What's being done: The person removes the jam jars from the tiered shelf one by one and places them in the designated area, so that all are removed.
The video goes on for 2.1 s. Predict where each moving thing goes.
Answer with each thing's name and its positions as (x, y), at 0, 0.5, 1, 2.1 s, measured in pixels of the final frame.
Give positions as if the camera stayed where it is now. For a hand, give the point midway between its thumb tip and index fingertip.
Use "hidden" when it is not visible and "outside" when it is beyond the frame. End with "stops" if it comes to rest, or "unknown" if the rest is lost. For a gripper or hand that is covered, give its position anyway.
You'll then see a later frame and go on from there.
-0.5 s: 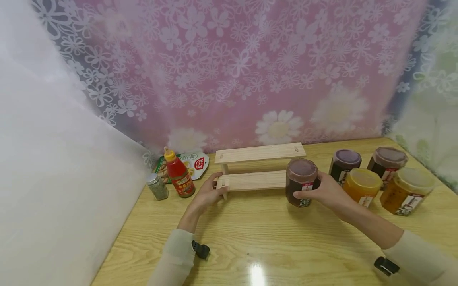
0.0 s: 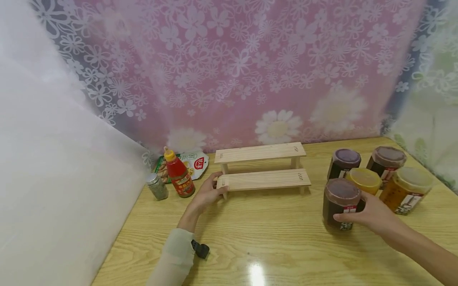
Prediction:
dark jam jar with maroon lid: (341, 205) (367, 209) (394, 214) (398, 213)

